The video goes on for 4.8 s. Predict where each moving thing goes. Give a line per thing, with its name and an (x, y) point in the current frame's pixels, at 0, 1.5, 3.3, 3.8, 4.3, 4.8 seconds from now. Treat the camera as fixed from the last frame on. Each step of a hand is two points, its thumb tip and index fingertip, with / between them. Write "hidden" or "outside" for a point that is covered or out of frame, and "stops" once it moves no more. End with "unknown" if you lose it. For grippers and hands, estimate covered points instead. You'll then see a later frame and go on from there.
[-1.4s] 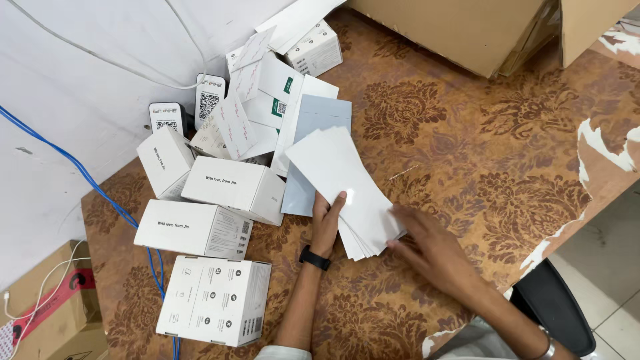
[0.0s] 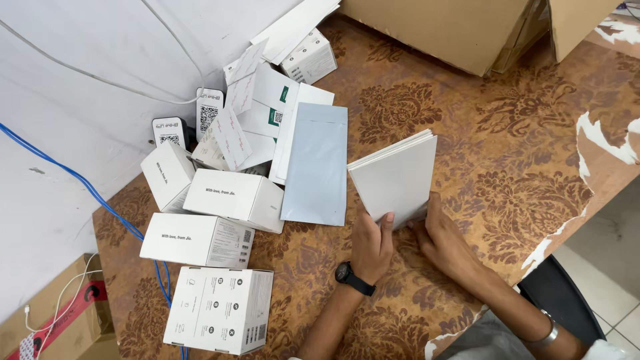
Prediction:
thick stack of white cards: (395, 180) (347, 170) hidden hidden hidden hidden
blue-grey plastic mailer: (317, 163) (317, 163) (317, 163) (292, 165) (385, 178) (419, 216)
small bunch of white cards: (294, 125) (294, 125) (294, 125) (294, 125) (294, 125) (298, 143)
left hand: (389, 213)/(377, 201) (343, 201)/(350, 194) (360, 200)/(368, 190) (349, 197)/(357, 194) stops
right hand: (415, 226)/(425, 199) (386, 221)/(377, 207) (448, 27)/outside (312, 202)/(294, 169) (359, 185)/(361, 165) (298, 171)/(282, 143)

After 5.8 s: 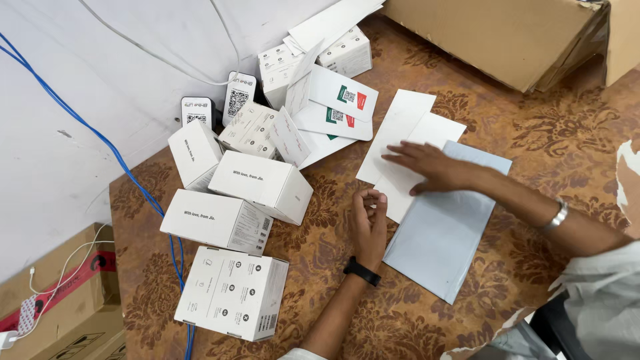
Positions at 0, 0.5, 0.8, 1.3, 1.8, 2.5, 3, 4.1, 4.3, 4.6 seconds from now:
small bunch of white cards: (410, 155) (411, 156) (413, 157) (420, 159) (414, 159) (395, 168) (400, 162) hidden hidden hidden
left hand: (383, 197)/(380, 196) (383, 197)/(380, 195) (384, 197)/(381, 196) (383, 199)/(380, 196) (368, 194)/(343, 187) (349, 200)/(342, 194) (350, 200)/(343, 194) (373, 196)/(359, 182) (373, 196)/(361, 182) (368, 192)/(358, 179)
right hand: (410, 198)/(383, 155) (415, 184)/(364, 150) (416, 181)/(368, 151) (426, 174)/(381, 149) (421, 175)/(380, 142) (407, 158)/(434, 90) (424, 155)/(430, 117) outside (516, 21)/outside (480, 220)/(415, 168)

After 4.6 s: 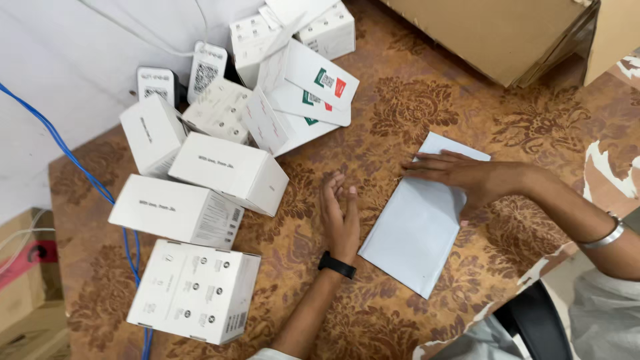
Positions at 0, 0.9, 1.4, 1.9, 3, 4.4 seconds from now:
blue-grey plastic mailer: (425, 214) (402, 166) (381, 158) (359, 193) outside hidden
long white card: hidden hidden (391, 181) (391, 181) (391, 181) (385, 159)
left hand: (352, 188)/(341, 174) (339, 191)/(322, 180) (366, 196)/(355, 181) (337, 196)/(344, 186) (354, 195)/(363, 185) (365, 194)/(355, 180)
right hand: (460, 220)/(400, 166) (401, 188)/(424, 145) (435, 166)/(445, 156) (394, 220)/(397, 198) outside (428, 163)/(420, 160)

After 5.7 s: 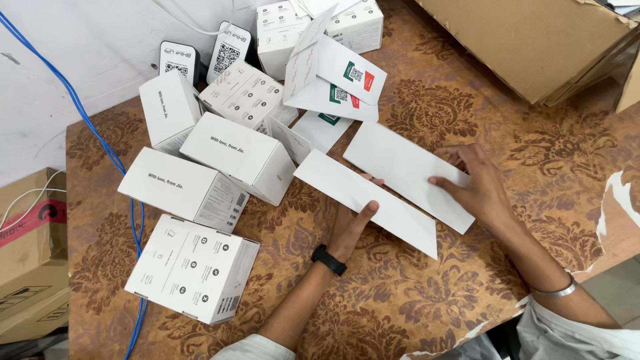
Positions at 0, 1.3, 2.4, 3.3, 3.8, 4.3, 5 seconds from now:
long white card: (366, 203) (364, 202) (475, 119) (462, 140) (471, 75) hidden hidden
long white card: (408, 176) (366, 194) (451, 130) (439, 138) hidden hidden hidden
left hand: (377, 203)/(368, 176) (386, 218)/(370, 187) (395, 205)/(381, 174) (392, 206)/(381, 178) (393, 207)/(383, 179) (388, 199)/(382, 177) (381, 183)/(384, 175)
right hand: (429, 184)/(439, 153) (405, 252)/(390, 182) (411, 209)/(438, 140) (407, 213)/(430, 152) (443, 153)/(484, 83) outside outside

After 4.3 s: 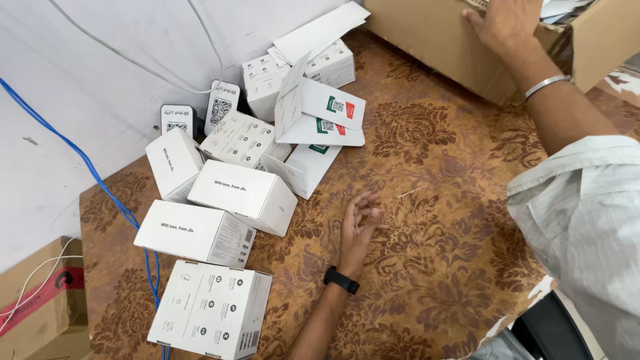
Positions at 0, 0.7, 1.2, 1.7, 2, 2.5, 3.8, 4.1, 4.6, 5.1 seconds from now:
long white card: hidden hidden (348, 48) (406, 155) (389, 191) (384, 189) (349, 201) (332, 208) (340, 206) (349, 205)
long white card: hidden hidden hidden hidden hidden hidden (377, 186) (378, 193) (386, 184) (397, 181)
loose pile of long white cards: (319, 31) (322, 29) (352, 47) (403, 123) stops
left hand: (377, 209)/(370, 191) (368, 196)/(371, 188) (361, 196)/(364, 185) (366, 196)/(369, 188) (359, 198)/(358, 191) (353, 199)/(351, 199) (362, 207)/(343, 182) (334, 208)/(336, 181) (341, 208)/(340, 180) (350, 204)/(346, 180)
right hand: (465, 14)/(483, 5) (364, 34)/(363, 30) (386, 83)/(382, 68) (438, 205)/(415, 184) (412, 249)/(404, 218) (406, 229)/(421, 184) (410, 233)/(396, 217) (403, 226)/(413, 188) (409, 234)/(421, 181) (435, 197)/(434, 181)

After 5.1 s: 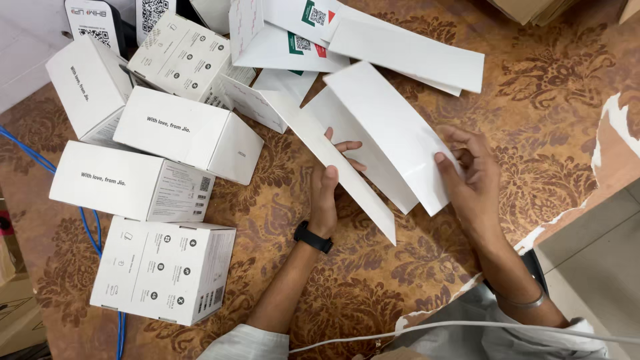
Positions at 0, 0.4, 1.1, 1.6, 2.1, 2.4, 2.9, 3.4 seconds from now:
long white card: (331, 163) (342, 176) (320, 167) (320, 169) (336, 165) (331, 174) (337, 175) (472, 89)
long white card: (392, 135) (350, 164) (327, 162) (328, 163) (339, 162) hidden hidden hidden
long white card: (360, 148) (360, 148) (356, 141) (359, 137) (325, 175) (323, 190) (329, 186) hidden
left hand: (332, 166)/(328, 128) (332, 171)/(348, 141) (312, 165)/(334, 134) (315, 165)/(334, 134) (338, 164)/(341, 144) (326, 164)/(344, 146) (333, 178)/(339, 138) (339, 174)/(337, 132)
right hand: (435, 156)/(437, 136) (391, 190)/(378, 170) (382, 191)/(407, 142) (396, 175)/(405, 151) (390, 201)/(382, 180) (389, 223)/(378, 202) (371, 242)/(375, 156) (372, 176)/(384, 106)

